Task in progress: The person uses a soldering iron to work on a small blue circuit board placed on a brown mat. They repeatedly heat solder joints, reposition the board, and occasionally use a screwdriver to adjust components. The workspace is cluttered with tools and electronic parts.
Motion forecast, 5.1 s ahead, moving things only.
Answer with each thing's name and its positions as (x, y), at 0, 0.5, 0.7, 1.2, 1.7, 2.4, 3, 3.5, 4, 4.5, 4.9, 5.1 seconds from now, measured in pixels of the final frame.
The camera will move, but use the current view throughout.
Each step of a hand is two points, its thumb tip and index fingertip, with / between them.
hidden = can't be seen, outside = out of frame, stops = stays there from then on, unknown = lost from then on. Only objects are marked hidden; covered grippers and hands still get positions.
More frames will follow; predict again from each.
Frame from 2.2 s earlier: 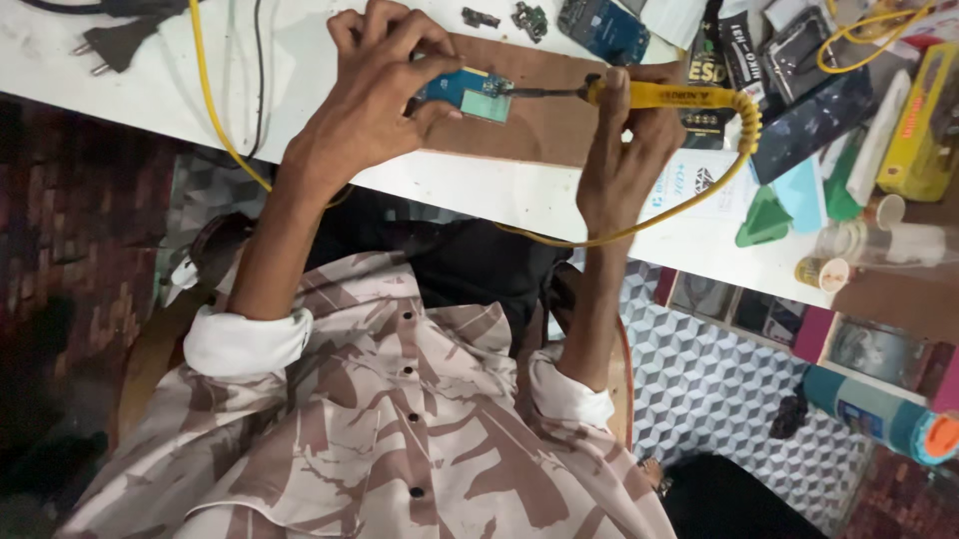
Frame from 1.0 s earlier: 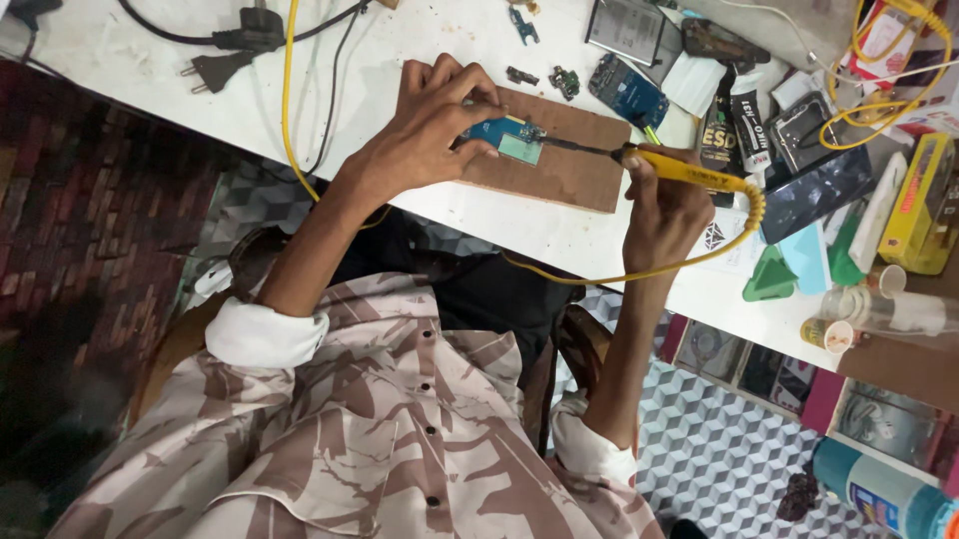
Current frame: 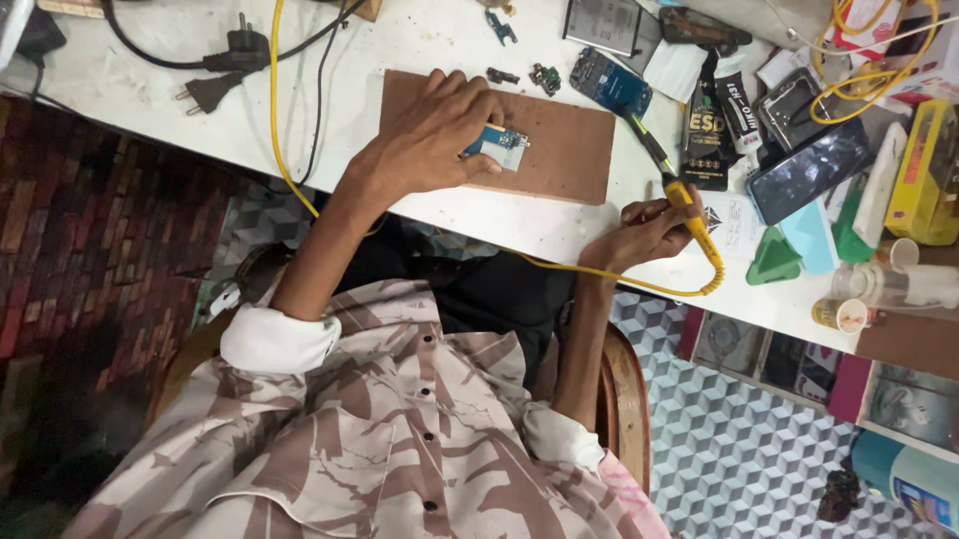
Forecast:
yellow soldering iron: (677, 195) (669, 195) (668, 198) (669, 191) (666, 193) (668, 197) (675, 208) (678, 209) (677, 184) (582, 9) (550, 7) (547, 10)
small blue circuit board: (491, 144) (525, 113) (517, 100) (536, 137) (513, 127) (498, 129) (494, 123) (496, 123) (515, 125) (502, 128) stops
left hand: (493, 174)/(485, 124) (518, 110)/(527, 101) (535, 120)/(542, 88) (545, 141)/(539, 120) (516, 132)/(534, 96) (506, 132)/(532, 90) (510, 128)/(550, 78) (519, 132)/(541, 101) (514, 159)/(530, 97) (500, 140)/(494, 81) (494, 128)/(487, 82) (491, 111)/(495, 71)
right hand: (700, 207)/(685, 186) (691, 207)/(676, 187) (692, 210)/(677, 189) (688, 204)/(677, 183) (686, 204)/(677, 181) (685, 213)/(678, 190) (698, 234)/(681, 198) (704, 232)/(689, 199) (699, 197)/(692, 181) (577, 13)/outside (556, 19)/outside (555, 18)/outside

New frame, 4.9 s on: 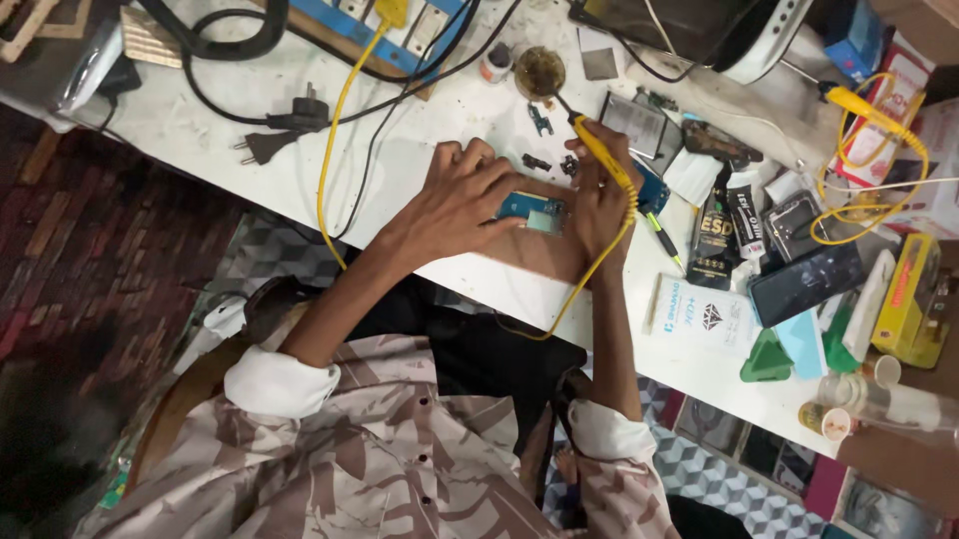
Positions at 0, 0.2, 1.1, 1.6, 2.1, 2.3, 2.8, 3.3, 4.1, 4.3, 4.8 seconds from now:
yellow soldering iron: (587, 136) (584, 140) (628, 159) (677, 180) (695, 305) (681, 292) (670, 291) (666, 289) (660, 284) (661, 277) (632, 246)
black and green screwdriver: (662, 237) (662, 237) (602, 256) (566, 268) (519, 186) (503, 196) (465, 183) (457, 185) (471, 186) stops
left hand: (519, 229)/(518, 187) (520, 219)/(529, 186) (753, 291)/(762, 282) (533, 306)/(531, 291) (504, 193)/(507, 185) (484, 199)/(497, 189) (444, 198)/(462, 179) (440, 189)/(457, 177) (454, 183)/(468, 172) (458, 181)/(469, 176) (456, 171)/(465, 169)
right hand: (592, 148)/(585, 127) (591, 149)/(584, 125) (637, 220)/(637, 195) (686, 204)/(684, 180) (738, 329)/(699, 308) (729, 309)/(687, 298) (720, 305)/(682, 293) (718, 302)/(674, 291) (707, 296)/(660, 283) (709, 284)/(666, 280) (680, 238)/(660, 236)

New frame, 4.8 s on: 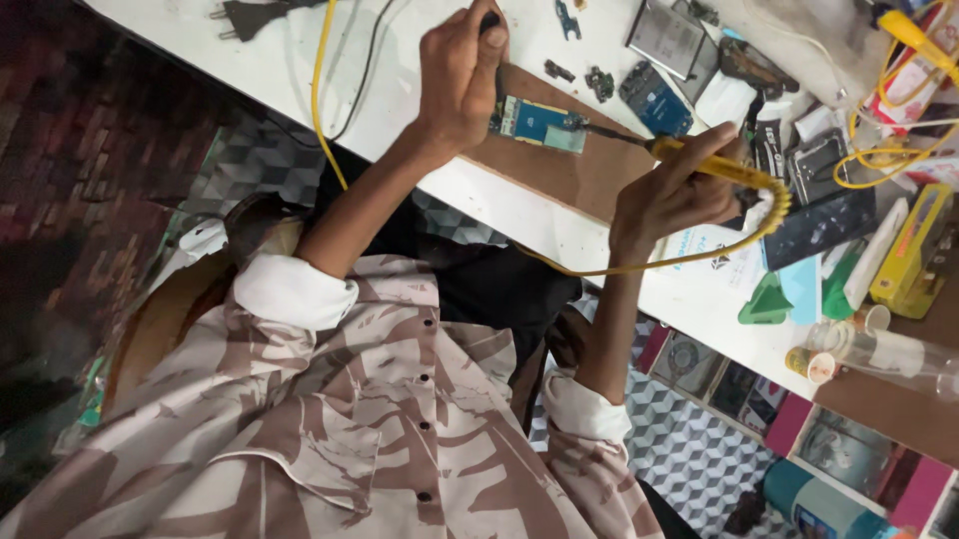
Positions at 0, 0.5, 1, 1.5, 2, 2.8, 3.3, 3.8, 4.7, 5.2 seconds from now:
yellow soldering iron: (670, 150) (704, 109) (704, 127) (727, 196) (699, 204) (717, 198) (714, 195) (719, 201) (734, 217) (753, 248)
black and green screwdriver: (496, 82) (508, 71) (512, 79) (514, 88) (501, 85) (598, 146) (541, 118) (538, 114) (531, 107) (531, 107)
left hand: (497, 33)/(499, 45) (504, 29)/(505, 42) (500, 35)/(504, 44) (480, 37)/(491, 55) (450, 43)/(463, 47) (538, 138)/(532, 117) (484, 144)/(515, 133) (579, 159)/(568, 101) (585, 107)/(596, 94) (583, 140)/(593, 124)
right hand: (727, 137)/(699, 142) (724, 90)/(706, 101) (718, 111)/(704, 130) (768, 211)/(740, 191) (744, 216)/(710, 200) (757, 216)/(723, 190) (758, 209)/(723, 185) (759, 215)/(723, 190) (765, 238)/(730, 213) (761, 273)/(767, 266)

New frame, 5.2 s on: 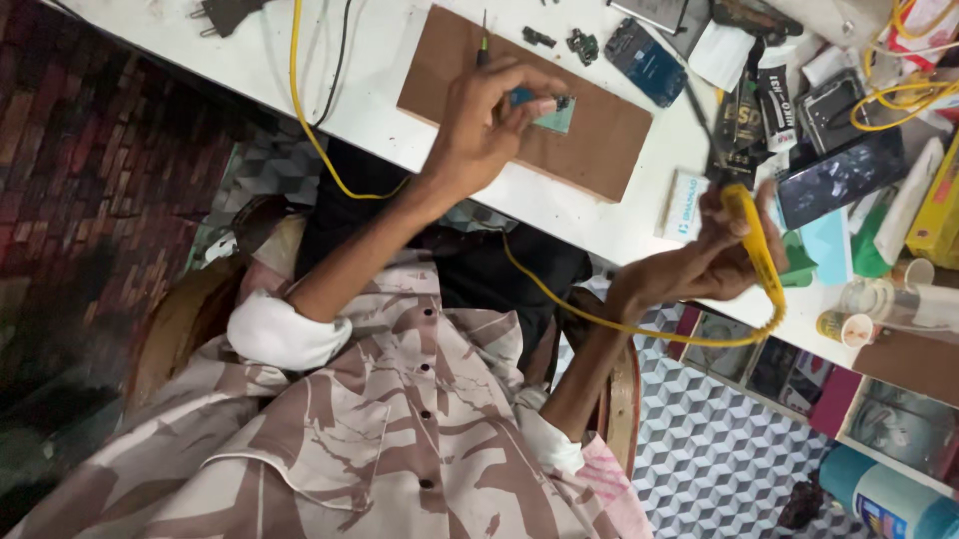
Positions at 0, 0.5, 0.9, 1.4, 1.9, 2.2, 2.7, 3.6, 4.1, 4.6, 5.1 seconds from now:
yellow soldering iron: (737, 202) (709, 196) (692, 211) (669, 200) (688, 197) (685, 185) (696, 157) (646, 135) (643, 131) (633, 122) (634, 117)
small blue circuit board: (532, 105) (532, 105) (532, 105) (532, 105) (532, 105) (532, 105) (538, 113) (548, 127) (552, 130) (555, 127) (560, 131)
tiny metal component: (563, 102) (602, 159) (627, 194) (616, 193) (632, 182) (633, 171) (639, 148) hidden hidden hidden hidden
left hand: (550, 105)/(559, 88) (596, 175)/(602, 157) (614, 203)/(614, 161) (604, 194)/(579, 121) (575, 203)/(562, 126) (577, 174)/(566, 102) (565, 153)/(564, 89) (544, 161)/(564, 107) (536, 160)/(559, 106) stops
right hand: (746, 226)/(755, 220) (701, 228)/(742, 218) (652, 218)/(676, 221) (621, 206)/(646, 222) (641, 192)/(649, 214) (640, 183)/(655, 207) (650, 155)/(668, 186) (616, 156)/(620, 165) (609, 157)/(615, 161) (602, 151)/(601, 137) (602, 138)/(604, 129)

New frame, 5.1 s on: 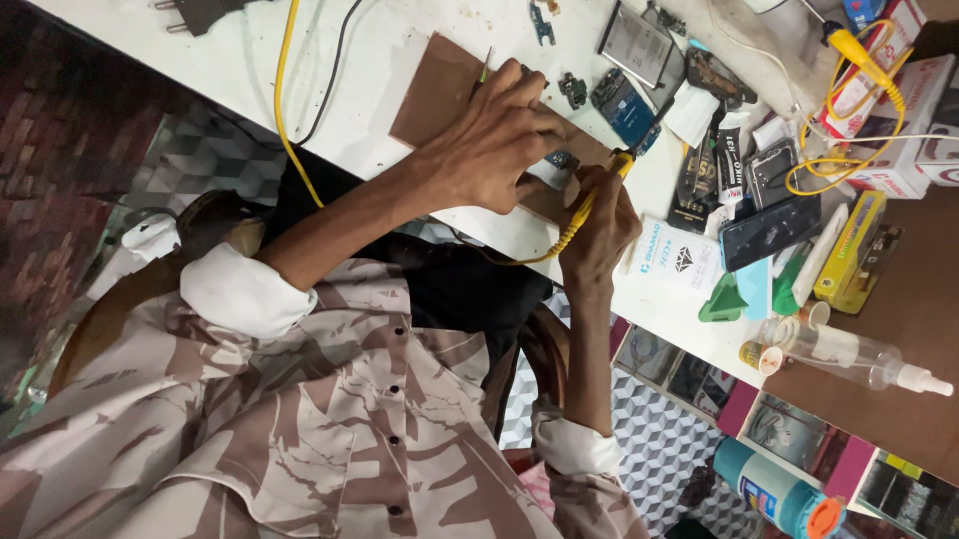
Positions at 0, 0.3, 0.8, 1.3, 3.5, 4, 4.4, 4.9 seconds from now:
yellow soldering iron: (620, 163) (624, 163) (642, 177) (671, 196) hidden hidden hidden hidden
small blue circuit board: (548, 166) (550, 168) (545, 165) hidden (580, 158) stops
left hand: (527, 188)/(549, 137) (522, 180)/(546, 143) (533, 188)/(536, 137) (550, 176)/(550, 142) (472, 246)/(482, 244) (471, 265)/(472, 263) (515, 227)/(512, 218) (567, 281)/(571, 270)
right hand: (588, 179)/(592, 171) (593, 181)/(598, 167) (608, 182)/(616, 186) (626, 201)/(653, 174) unknown

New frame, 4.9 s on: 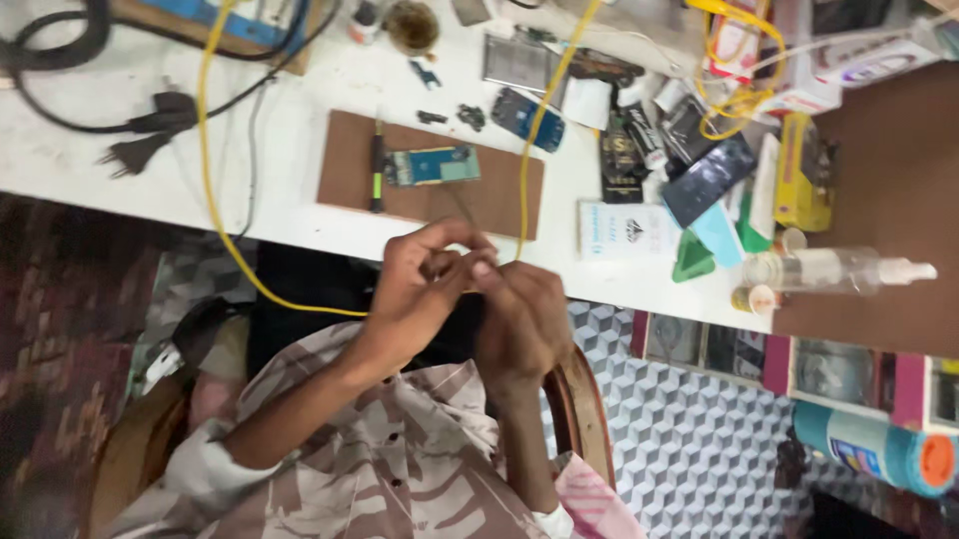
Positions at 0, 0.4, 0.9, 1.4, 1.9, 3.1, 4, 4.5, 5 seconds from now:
small blue circuit board: (432, 165) (432, 165) (432, 165) (448, 155) (396, 147) (420, 275) (445, 255) (456, 259) (484, 239)
tiny metal component: (493, 260) hidden hidden hidden hidden (605, 267) (572, 271) (563, 287) hidden
left hand: (483, 261)/(486, 252) (499, 287)/(497, 292) (476, 231)/(472, 207) (417, 162)/(424, 124) (397, 154)/(397, 136) (479, 261)/(469, 287) (479, 254)/(467, 275) (482, 256)/(458, 288) (490, 242)/(486, 245)
right hand: (488, 274)/(487, 269) (510, 297)/(514, 294) (544, 275)/(544, 278) (562, 280)/(568, 276) (566, 270)/(569, 264) (606, 282)/(632, 281) (595, 307)/(595, 269) (599, 307)/(587, 276) (562, 278)/(583, 240)

